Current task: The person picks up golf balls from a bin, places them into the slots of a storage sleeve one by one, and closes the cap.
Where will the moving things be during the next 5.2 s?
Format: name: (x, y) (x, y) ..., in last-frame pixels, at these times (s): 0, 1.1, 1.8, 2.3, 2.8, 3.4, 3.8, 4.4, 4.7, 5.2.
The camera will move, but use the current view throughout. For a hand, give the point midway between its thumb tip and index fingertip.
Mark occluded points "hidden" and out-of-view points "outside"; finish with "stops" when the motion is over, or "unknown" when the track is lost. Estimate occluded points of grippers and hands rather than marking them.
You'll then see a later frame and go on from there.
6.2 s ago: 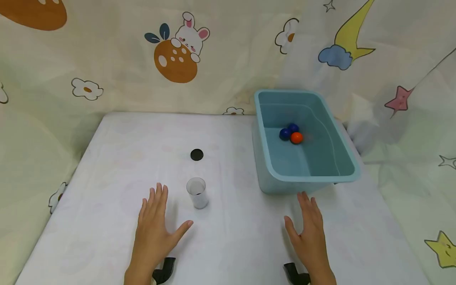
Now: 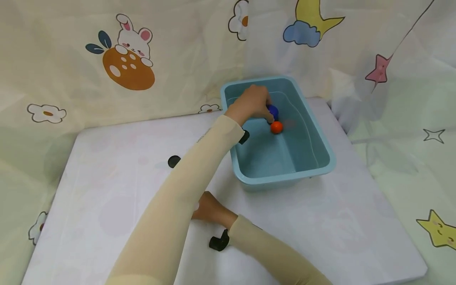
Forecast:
blue golf ball: (272, 112) (230, 105) (190, 138) (190, 165) (198, 173) (223, 203) (229, 208) (232, 215) (234, 215) (238, 215)
clear plastic storage sleeve: hidden (185, 194) (205, 193) (216, 191) (216, 190) (218, 191) (224, 195) (228, 201) (229, 201) (233, 202)
left hand: (273, 117) (234, 107) (194, 138) (193, 167) (202, 174) (203, 162) (216, 124) (240, 93) (254, 79) (285, 71)
right hand: (184, 207) (186, 204) (206, 203) (219, 201) (221, 202) (222, 204) (227, 208) (231, 214) (232, 215) (236, 216)

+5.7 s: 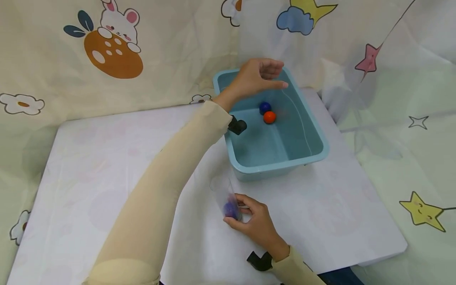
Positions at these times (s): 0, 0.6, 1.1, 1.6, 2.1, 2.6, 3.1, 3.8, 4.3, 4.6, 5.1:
blue golf ball: (231, 211) (231, 212) (235, 211) (240, 210) (242, 213) (241, 214) (238, 213) (233, 212) (230, 211) (229, 212) (226, 212)
orange golf ball: (269, 117) (269, 117) (269, 117) (269, 117) (270, 117) (272, 122) (272, 123) (268, 113) (276, 102) (279, 99) (271, 95)
clear plastic storage sleeve: (226, 198) (226, 200) (233, 202) (241, 208) (243, 213) (243, 214) (243, 215) (235, 210) (227, 201) (224, 199) (220, 200)
left hand: (287, 75) (287, 83) (283, 94) (278, 106) (274, 113) (275, 121) (276, 124) (273, 113) (282, 104) (286, 100) (279, 95)

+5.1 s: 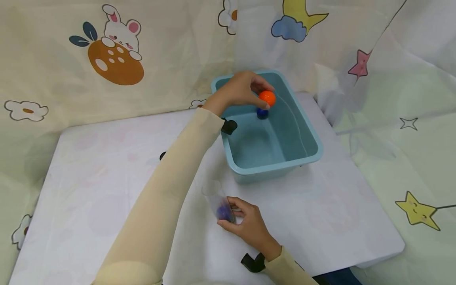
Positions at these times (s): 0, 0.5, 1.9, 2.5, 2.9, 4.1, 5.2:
blue golf ball: (224, 213) (219, 210) (215, 196) (216, 193) (216, 190) (222, 200) (224, 204)
orange golf ball: (267, 99) (252, 92) (199, 126) (196, 151) (201, 159) (220, 189) (221, 194)
clear plastic storage sleeve: (218, 201) (214, 198) (211, 184) (212, 181) (213, 179) (220, 186) (219, 191)
left hand: (274, 98) (258, 92) (206, 127) (202, 151) (208, 160) (252, 79) (275, 69)
right hand: (221, 214) (216, 210) (214, 197) (215, 193) (215, 189) (221, 199) (221, 204)

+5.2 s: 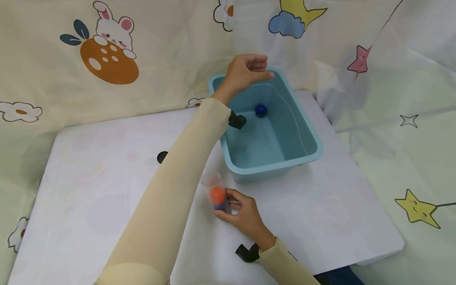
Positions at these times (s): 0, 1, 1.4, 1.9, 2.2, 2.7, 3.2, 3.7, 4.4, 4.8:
blue golf ball: (261, 110) (261, 110) (261, 110) (261, 110) (261, 111) (262, 109) (265, 95) (266, 85) (253, 72) (233, 77)
clear plastic storage sleeve: (216, 192) hidden hidden hidden hidden hidden hidden (218, 201) (211, 196) (212, 195)
left hand: (271, 66) (269, 91) (267, 102) (265, 109) (265, 109) (266, 107) (269, 93) (272, 82) (257, 69) (238, 74)

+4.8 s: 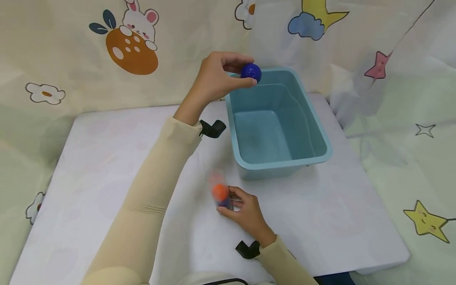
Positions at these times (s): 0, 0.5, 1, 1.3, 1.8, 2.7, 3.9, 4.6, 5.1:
blue golf ball: (224, 201) (223, 199) (223, 197) (221, 194) (219, 192) (196, 193) (192, 192) (191, 190) (191, 186)
orange golf ball: (220, 192) (221, 191) (219, 189) (218, 184) (216, 182) (196, 184) (192, 184) (192, 183) (192, 180)
blue golf ball: (251, 74) (224, 92) (206, 129) (204, 151) (206, 164) (195, 173) (190, 173) (192, 172) (192, 168)
clear plastic storage sleeve: (220, 188) (221, 187) (219, 186) (217, 180) (216, 178) (196, 181) (191, 181) (192, 179) (192, 176)
left hand: (256, 72) (229, 91) (211, 129) (208, 151) (209, 163) (159, 133) (173, 147) (170, 147) (168, 148)
right hand: (221, 202) (221, 199) (220, 197) (219, 193) (217, 189) (195, 190) (192, 188) (191, 186) (191, 181)

